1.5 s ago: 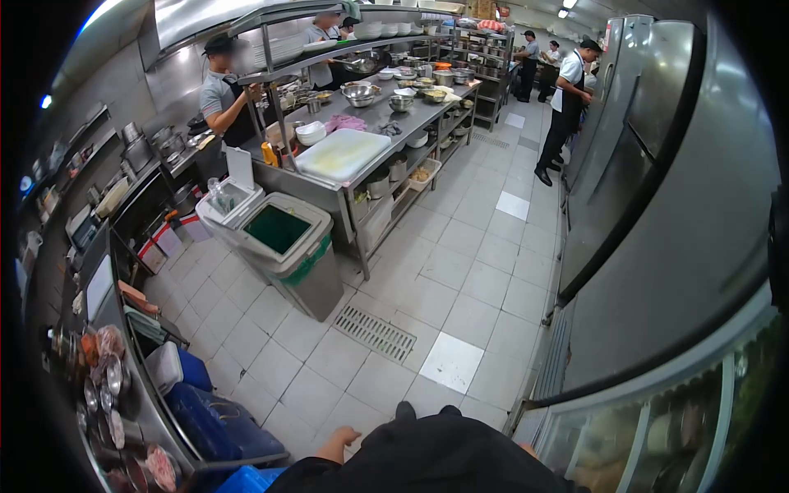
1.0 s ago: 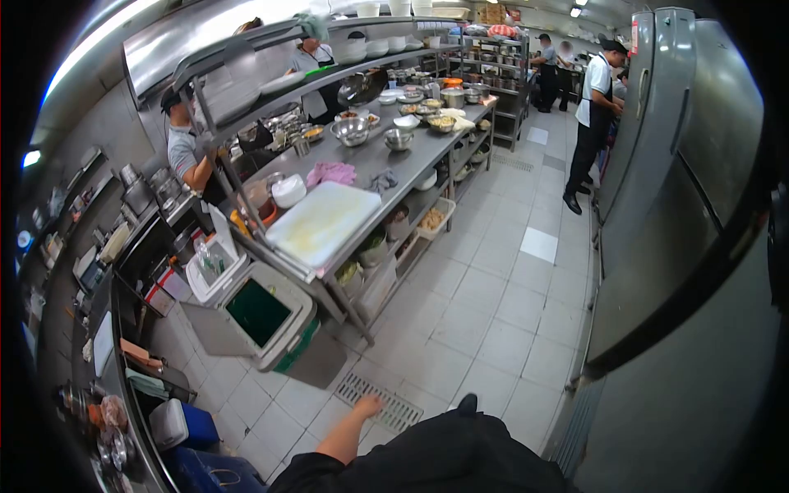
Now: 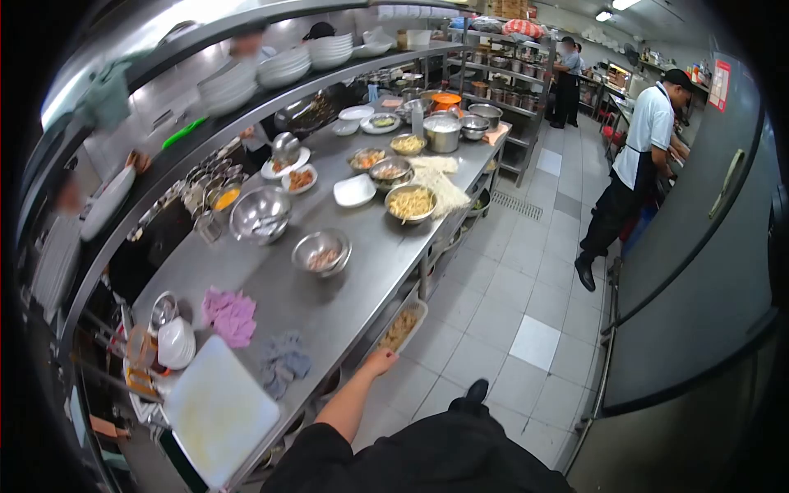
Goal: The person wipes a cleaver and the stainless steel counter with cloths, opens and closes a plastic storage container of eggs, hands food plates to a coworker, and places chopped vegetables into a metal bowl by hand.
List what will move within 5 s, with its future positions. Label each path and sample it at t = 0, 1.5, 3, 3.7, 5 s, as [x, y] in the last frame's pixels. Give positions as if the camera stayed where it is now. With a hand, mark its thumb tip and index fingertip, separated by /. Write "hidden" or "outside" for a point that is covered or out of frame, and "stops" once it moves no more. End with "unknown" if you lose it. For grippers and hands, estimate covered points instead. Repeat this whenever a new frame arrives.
square white dish of fried food: [300, 180] [300, 180] [300, 180] [300, 180] [406, 138]
left hand: [396, 361]/[391, 361] [467, 265]/[467, 274] [432, 233]/[434, 238] [311, 181]/[308, 186] [286, 165]/[292, 173]
right hand: [510, 458]/[507, 465] [542, 228]/[543, 232] [495, 169]/[495, 173] [431, 151]/[429, 154] [426, 132]/[422, 136]

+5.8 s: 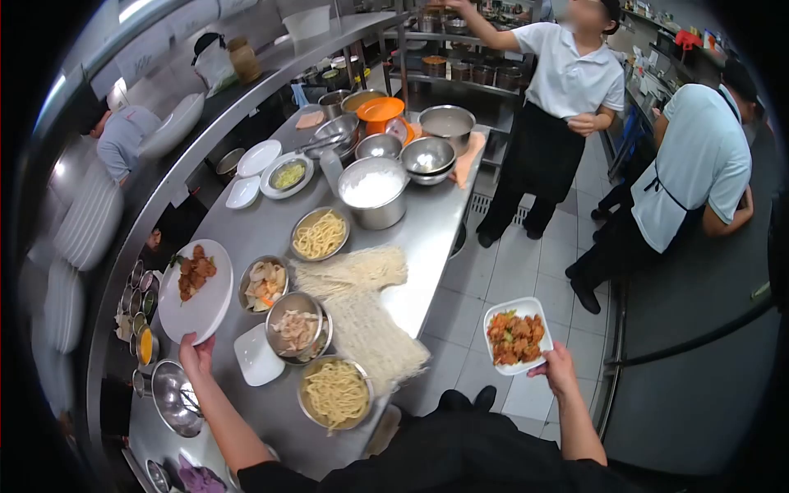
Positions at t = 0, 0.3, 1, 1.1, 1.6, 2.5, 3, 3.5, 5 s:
square white dish of fried food: [517, 335] [570, 333] [600, 225] [604, 202] [613, 134] [607, 82] [607, 82] hidden hidden
round white plate of fried food: [196, 291] [347, 312] [531, 218] [536, 194] [548, 130] [616, 113] [616, 113] [616, 113] hidden
metal bowl of seafood and vegetables: [264, 285] [264, 285] [264, 285] [264, 285] [264, 285] [264, 285] [264, 285] [264, 285] [247, 284]
metal bowl of yellow noodles: [319, 234] [319, 234] [319, 234] [319, 234] [319, 234] [319, 234] [319, 234] [319, 234] [295, 225]
left hand: [193, 335]/[192, 325] [308, 372]/[304, 352] [490, 279]/[479, 267] [496, 254]/[487, 245] [511, 194]/[498, 189] [530, 153]/[526, 160] [489, 317]/[485, 322] [451, 395]/[446, 392] [245, 312]/[237, 310]
right hand: [546, 353]/[539, 345] [580, 350]/[571, 343] [603, 269]/[596, 265] [607, 251]/[601, 249] [615, 194]/[610, 193] [568, 196]/[564, 200] [514, 214]/[511, 216] [421, 270]/[410, 264] [313, 257]/[294, 246]

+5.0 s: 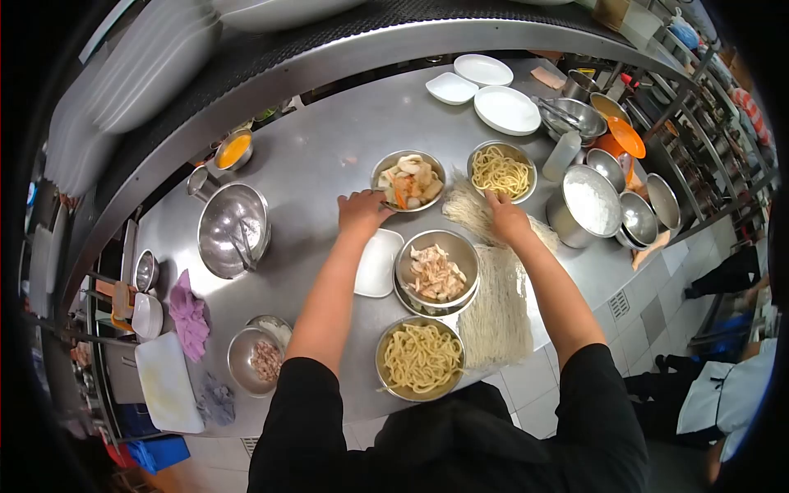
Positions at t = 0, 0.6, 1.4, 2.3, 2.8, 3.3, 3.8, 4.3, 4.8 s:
metal bowl of seafood and vegetables: [408, 181] [317, 134] [281, 150] stops
metal bowl of yellow noodles: [502, 171] [464, 162] [449, 151] [330, 118] stops
bundle of dried rice noodles: [481, 216] [481, 216] [482, 199] [377, 134] [363, 141] stops
large steel mixing bowl with utensil: [234, 230] [234, 230] [234, 230] [234, 230] [234, 230] [234, 230] [238, 222] [231, 189] [231, 189]
left hand: [391, 212]/[381, 201] [322, 160]/[313, 157] [456, 212]/[470, 184] [365, 148]/[366, 119] [346, 251]/[348, 220] [302, 265]/[296, 261] [205, 257]/[231, 266] [314, 247]/[311, 247] [337, 315]/[329, 308]
right hand: [500, 219]/[489, 191] [477, 210]/[460, 186] [496, 278]/[502, 263] [493, 271]/[498, 256] [493, 274]/[497, 260] [491, 274]/[494, 261] [490, 274]/[494, 261] [493, 271]/[499, 261] [487, 278]/[488, 273]

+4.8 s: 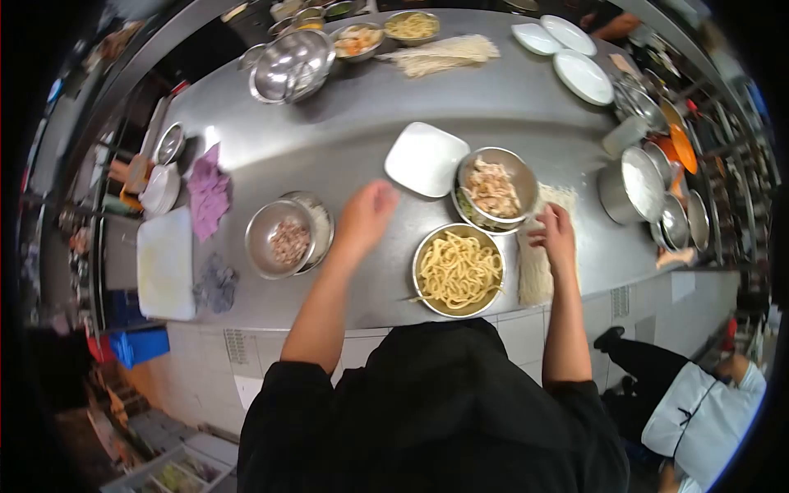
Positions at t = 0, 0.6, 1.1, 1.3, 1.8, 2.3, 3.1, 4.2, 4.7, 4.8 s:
empty square white dish: [427, 159] [423, 160] [560, 120] [573, 118] [571, 110] stops
metal bowl of diced meat: [281, 238] [283, 228] [416, 94] [481, 73] [521, 66] stops
metal bowl of white rice: [317, 229] [317, 226] [442, 117] [505, 93] [533, 84] stops
stacked metal bowls with shredded chicken: [496, 187] [496, 187] [496, 187] [496, 187] [496, 187] [480, 187] [240, 135] [203, 104] stops
metal bowl of yellow noodles: [459, 270] [459, 270] [459, 270] [459, 270] [459, 270] [456, 273] [275, 184] [220, 123] stops
flat sheet of dried rice noodles: [541, 249] [541, 249] [541, 249] [541, 249] [541, 249] [531, 222] hidden [251, 152] stops
pink cloth: [208, 191] [208, 191] [208, 191] [208, 191] [208, 191] [208, 191] [208, 191] [226, 238] [301, 252] [312, 251]
left hand: [392, 199]/[383, 191] [281, 259]/[283, 252] [406, 115]/[406, 120] [471, 88]/[469, 93] [462, 182]/[462, 160] [455, 233]/[460, 210] [248, 173]/[238, 160] [221, 243]/[213, 226] [317, 256]/[300, 231] [340, 252]/[321, 228]
right hand: [547, 208]/[544, 206] [453, 143]/[456, 140] [573, 141]/[567, 145] [586, 136]/[580, 140] [566, 240]/[576, 215] [509, 249]/[523, 218] unknown

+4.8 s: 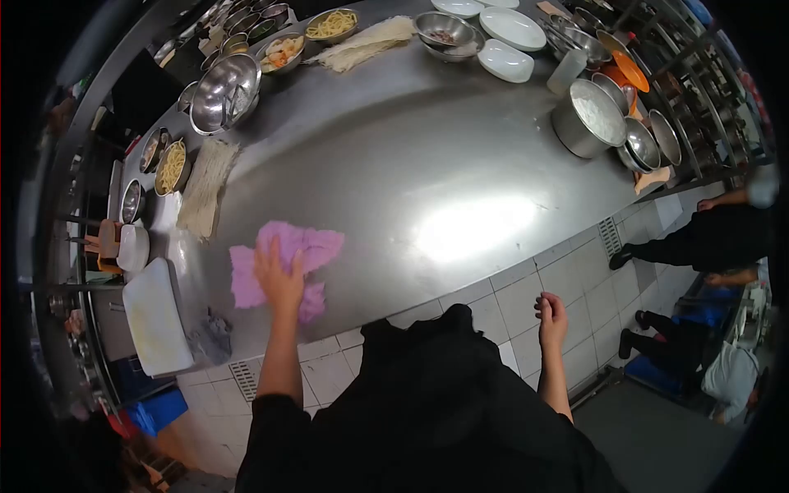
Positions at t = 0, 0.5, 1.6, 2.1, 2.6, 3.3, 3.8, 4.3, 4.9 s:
pink cloth: [284, 265] [552, 218] [386, 277] [302, 246] [296, 255] stops
small steel bowl: hidden hidden hidden [622, 28] [568, 28] [563, 13] [439, 448] [348, 450] [288, 437]
left hand: [307, 256]/[283, 238] [571, 220]/[580, 202] [414, 277]/[410, 263] [337, 250]/[313, 248] [524, 336]/[521, 340] [488, 316]/[484, 317] [439, 434]/[440, 426] [373, 451]/[375, 448] [313, 443]/[316, 442]
right hand: [543, 300]/[540, 294] [572, 313]/[569, 311] [595, 273]/[592, 273] [635, 91]/[627, 87] [550, 23]/[551, 23] [570, 42]/[565, 32] [473, 422]/[460, 429] [256, 387]/[248, 385] [219, 314]/[213, 305]

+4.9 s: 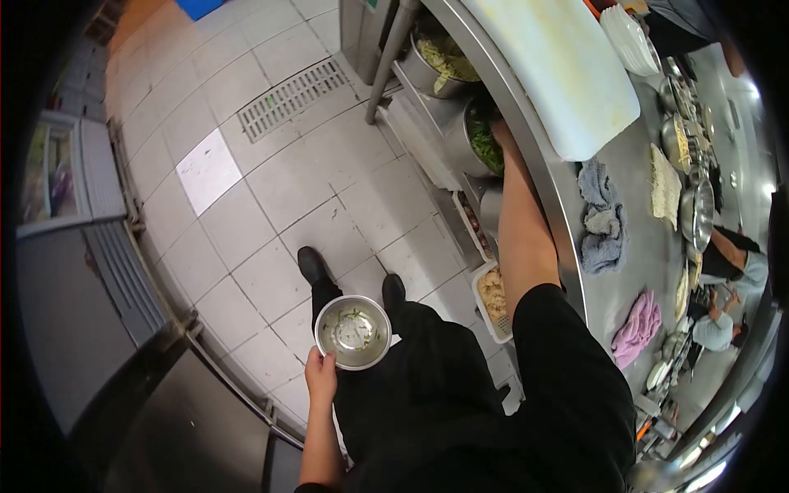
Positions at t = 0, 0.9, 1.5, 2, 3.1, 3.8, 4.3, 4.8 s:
small steel bowl: [353, 332] [375, 112] [323, 131] [311, 100] [412, 232] outside outside [623, 437]
handful of chopped green vegetables: [487, 142] [378, 140] [325, 158] [318, 127] [420, 225] [532, 477] [564, 480] hidden
handful of shredded cabbage: hidden hidden [460, 73] [465, 63] [398, 237] [523, 474] [564, 473] [608, 424]
left hand: [331, 351]/[332, 352] [354, 145]/[341, 152] [304, 165]/[304, 170] [297, 131]/[295, 138] [368, 231]/[363, 229] [537, 469]/[532, 458] [580, 439]/[576, 435] [643, 399]/[637, 397]
right hand: [492, 126]/[500, 115] [412, 105]/[412, 96] [469, 56]/[475, 48] [486, 43]/[494, 36] [418, 255]/[418, 237] [522, 486]/[520, 483] outside [598, 444]/[593, 446]

